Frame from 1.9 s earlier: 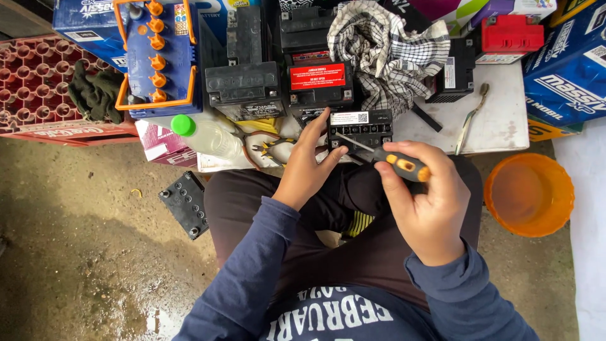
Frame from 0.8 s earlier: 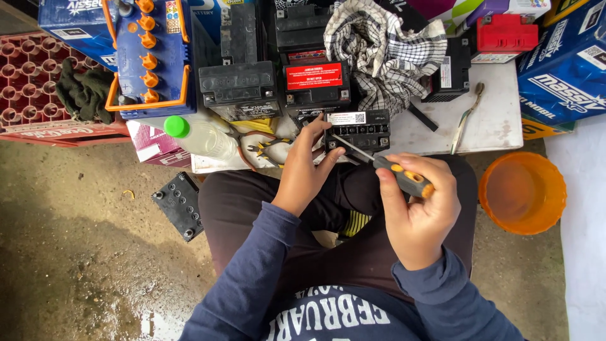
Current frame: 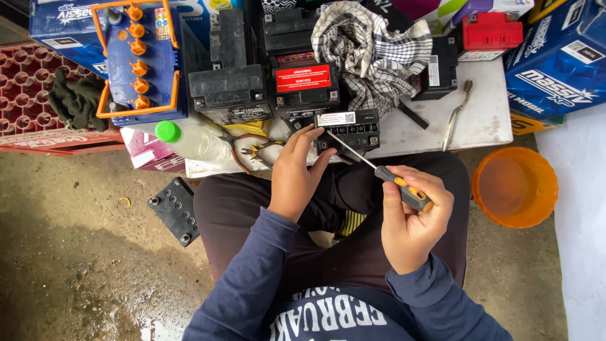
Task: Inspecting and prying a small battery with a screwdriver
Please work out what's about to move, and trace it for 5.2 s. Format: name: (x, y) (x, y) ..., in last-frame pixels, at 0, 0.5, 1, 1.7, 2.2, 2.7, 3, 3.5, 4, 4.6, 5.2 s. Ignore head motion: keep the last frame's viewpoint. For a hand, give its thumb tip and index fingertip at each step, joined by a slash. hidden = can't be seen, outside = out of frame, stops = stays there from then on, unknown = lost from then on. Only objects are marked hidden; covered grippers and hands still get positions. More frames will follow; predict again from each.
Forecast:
screwdriver with grey and orange handle: (384, 174) (391, 176) (398, 183) (397, 180) (398, 181) (399, 182) (398, 182) (405, 182) (406, 176) (405, 151) (396, 147)
left hand: (337, 150)/(322, 128) (337, 148)/(323, 127) (334, 148)/(323, 126) (331, 149)/(324, 128) (330, 142)/(322, 126) (324, 132)/(321, 128) (323, 131)/(320, 129) (320, 127)/(316, 124) (314, 129)/(315, 123) (324, 147)/(324, 139) (324, 148)/(324, 139)
right hand: (385, 180)/(407, 179) (396, 184)/(418, 183) (405, 190)/(427, 190) (404, 189)/(426, 188) (403, 190)/(425, 190) (405, 192)/(427, 191) (404, 192)/(426, 191) (413, 190)/(435, 191) (415, 182)/(436, 184) (386, 146)/(386, 132) (376, 143)/(385, 141)

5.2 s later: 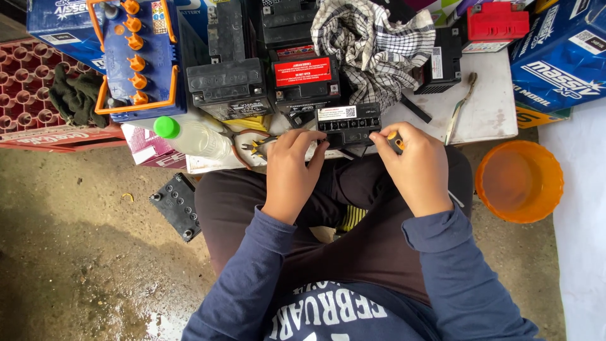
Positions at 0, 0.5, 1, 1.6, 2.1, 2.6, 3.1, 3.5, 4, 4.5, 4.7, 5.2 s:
screwdriver with grey and orange handle: (397, 142) (477, 116) (449, 111) (440, 111) (446, 105) (427, 96) (433, 99) (429, 92) (434, 96) (436, 95) (424, 95) (426, 93)
right hand: (377, 139)/(385, 136) (505, 97)/(561, 65) (457, 100)/(505, 63) (447, 97)/(490, 62) (436, 98)/(476, 65) (413, 102)/(431, 54) (411, 93)/(444, 64) (420, 85)/(440, 58) (407, 87)/(417, 66) (414, 82)/(420, 50) (407, 90)/(413, 52) (405, 86)/(415, 46)

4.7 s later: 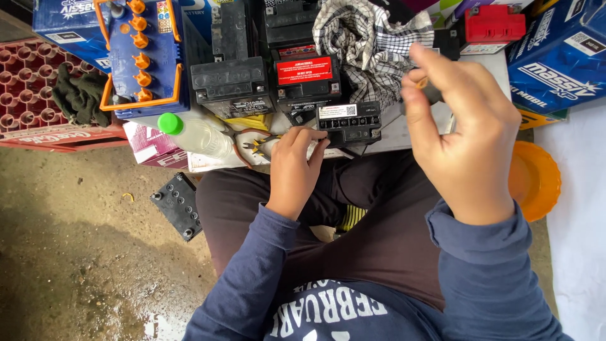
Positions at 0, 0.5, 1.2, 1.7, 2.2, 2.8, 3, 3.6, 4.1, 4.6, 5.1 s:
screwdriver with grey and orange handle: (426, 89) (428, 87) (427, 91) (422, 95) (416, 98) (419, 94) (426, 86) (426, 85) (420, 84) (420, 78) (425, 86)
right hand: (410, 84)/(416, 46) (407, 81)/(418, 41) (404, 95)/(425, 61) (406, 99)/(411, 58) (395, 91)/(399, 61) (430, 88)/(422, 33) (402, 74)/(413, 39) (419, 84)/(418, 44) (398, 79)/(407, 46) (412, 81)/(413, 32) (399, 75)/(410, 47)

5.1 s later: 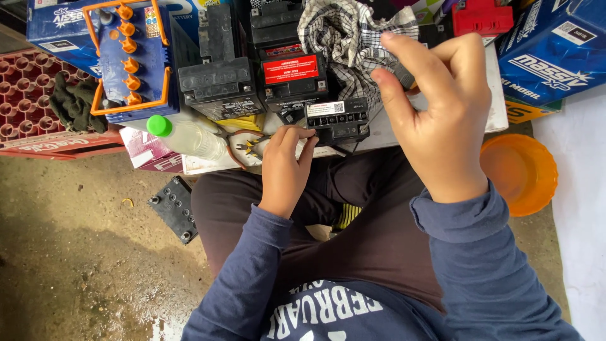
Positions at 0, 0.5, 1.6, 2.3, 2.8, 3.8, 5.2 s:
screwdriver with grey and orange handle: (403, 78) (401, 75) (402, 80) (391, 81) (395, 88) (390, 89) (386, 137)
left hand: (314, 143)/(309, 134) (315, 143)/(310, 135) (313, 143)/(309, 135) (314, 142)/(309, 135) (316, 141)/(310, 110) (316, 142)/(312, 111) (313, 145)/(304, 116)
right hand: (377, 68)/(385, 39) (379, 73)/(386, 27) (382, 84)/(392, 46) (378, 83)/(382, 52) (388, 101)/(389, 49) (380, 102)/(384, 54) (389, 145)/(431, 132)

